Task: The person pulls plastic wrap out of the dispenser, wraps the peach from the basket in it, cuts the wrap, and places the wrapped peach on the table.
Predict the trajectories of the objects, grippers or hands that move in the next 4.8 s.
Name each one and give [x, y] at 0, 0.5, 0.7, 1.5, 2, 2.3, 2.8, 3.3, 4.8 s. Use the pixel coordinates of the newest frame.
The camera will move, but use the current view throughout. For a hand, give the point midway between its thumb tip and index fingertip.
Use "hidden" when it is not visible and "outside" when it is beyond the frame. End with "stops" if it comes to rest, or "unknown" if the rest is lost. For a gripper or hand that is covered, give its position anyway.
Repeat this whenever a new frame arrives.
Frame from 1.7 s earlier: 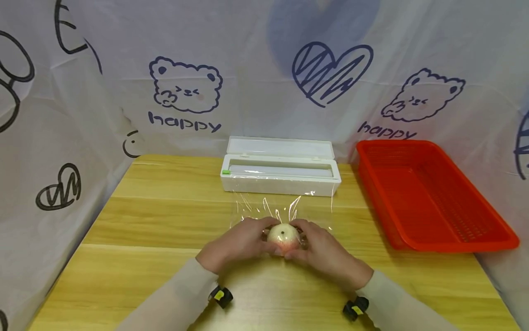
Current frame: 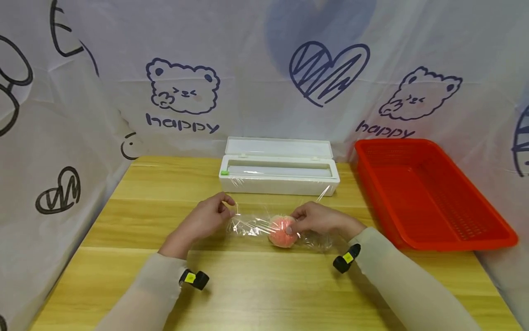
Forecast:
pink and cream peach: [283, 232] [285, 230] [285, 230] [282, 220] [281, 217] [279, 215] [281, 208] [282, 204] [281, 201]
clear plastic wrap sheet: [281, 218] [287, 217] [287, 217] [290, 214] [283, 208] [281, 204] [281, 200] stops
left hand: [234, 205] [282, 229] [283, 230] [281, 216] [282, 213] [276, 209] [274, 204] [277, 203] [274, 200]
right hand: [286, 227] [286, 226] [287, 224] [313, 199] [281, 217] [280, 214] [281, 206] [279, 200] [281, 199]

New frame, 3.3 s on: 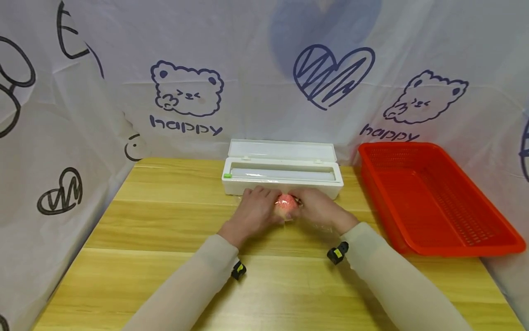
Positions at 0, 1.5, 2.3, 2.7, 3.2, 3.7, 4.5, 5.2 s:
clear plastic wrap sheet: [285, 201] [285, 198] [280, 201] [252, 203] stops
left hand: [280, 206] [277, 203] [258, 190] [227, 174] [230, 176] stops
right hand: [282, 203] [284, 202] [281, 193] [271, 181] [260, 178] [257, 176] [229, 172] [227, 175]

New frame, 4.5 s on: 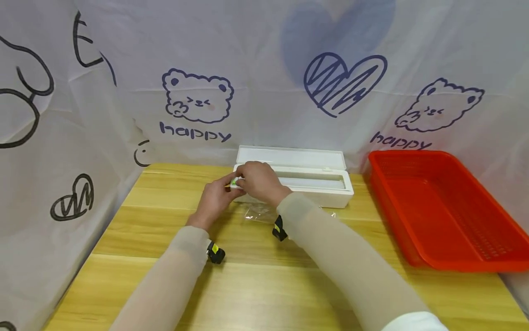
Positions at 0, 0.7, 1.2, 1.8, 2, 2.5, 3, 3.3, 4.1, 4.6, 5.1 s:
clear plastic wrap sheet: [262, 212] [262, 212] [262, 212] [262, 212] [262, 212] [262, 212] [262, 212] [262, 212] [262, 212] [262, 212] [286, 214]
green slide cutter: [235, 182] hidden hidden hidden hidden hidden hidden hidden hidden hidden [349, 188]
right hand: [237, 179] [235, 182] [235, 181] [240, 181] [243, 181] [257, 183] [281, 184] [298, 186] [341, 188] [336, 185] [288, 211]

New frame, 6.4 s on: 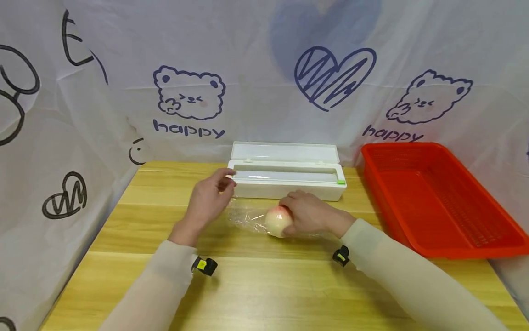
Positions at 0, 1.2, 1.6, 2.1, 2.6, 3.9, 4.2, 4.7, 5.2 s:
pink and cream peach: [279, 222] [275, 224] [261, 204] [275, 204] [276, 217] [269, 221] [272, 224] [272, 225] [282, 231]
clear plastic wrap sheet: [272, 221] [288, 222] [270, 196] [281, 198] [276, 218] [274, 215] [276, 221] [273, 221] [282, 228]
right hand: [278, 217] [296, 182] [321, 176] [280, 198] [275, 210] [315, 179] [308, 176] [305, 178] [301, 189]

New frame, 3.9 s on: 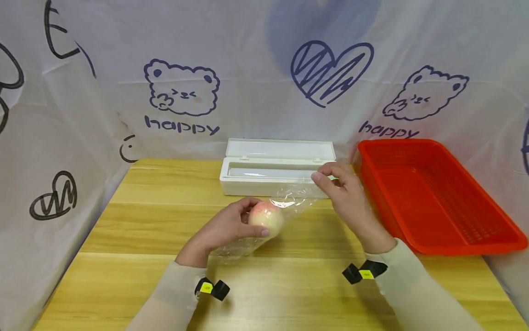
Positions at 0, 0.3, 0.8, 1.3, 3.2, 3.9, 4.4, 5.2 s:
pink and cream peach: [265, 220] [269, 222] [269, 224] [278, 230] [290, 228] [282, 210] [286, 211] [285, 217]
clear plastic wrap sheet: [272, 216] [273, 221] [272, 220] [280, 229] [288, 230] [282, 212] [285, 213] [284, 218]
left hand: [267, 216] [269, 220] [269, 220] [279, 226] [287, 226] [284, 210] [284, 211] [283, 216]
right hand: [312, 177] [305, 174] [302, 176] [298, 187] [275, 208] [290, 190] [289, 189] [278, 192]

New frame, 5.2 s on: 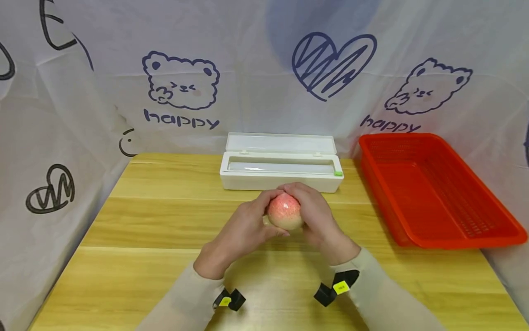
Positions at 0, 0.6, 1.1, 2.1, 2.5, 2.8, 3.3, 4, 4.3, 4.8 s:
pink and cream peach: [285, 211] [283, 204] [285, 203] [281, 209] [287, 214] [305, 201] [304, 199] [298, 212] [303, 210] [298, 222]
clear plastic wrap sheet: [284, 213] [282, 207] [284, 207] [278, 215] [275, 226] [283, 207] [280, 193] [274, 204] [276, 204] [275, 212]
left hand: [283, 211] [281, 202] [286, 200] [280, 204] [277, 207] [258, 201] [247, 184] [237, 181] [235, 183] [237, 187]
right hand: [278, 187] [286, 180] [287, 178] [280, 180] [274, 196] [294, 184] [298, 188] [291, 199] [294, 202] [289, 214]

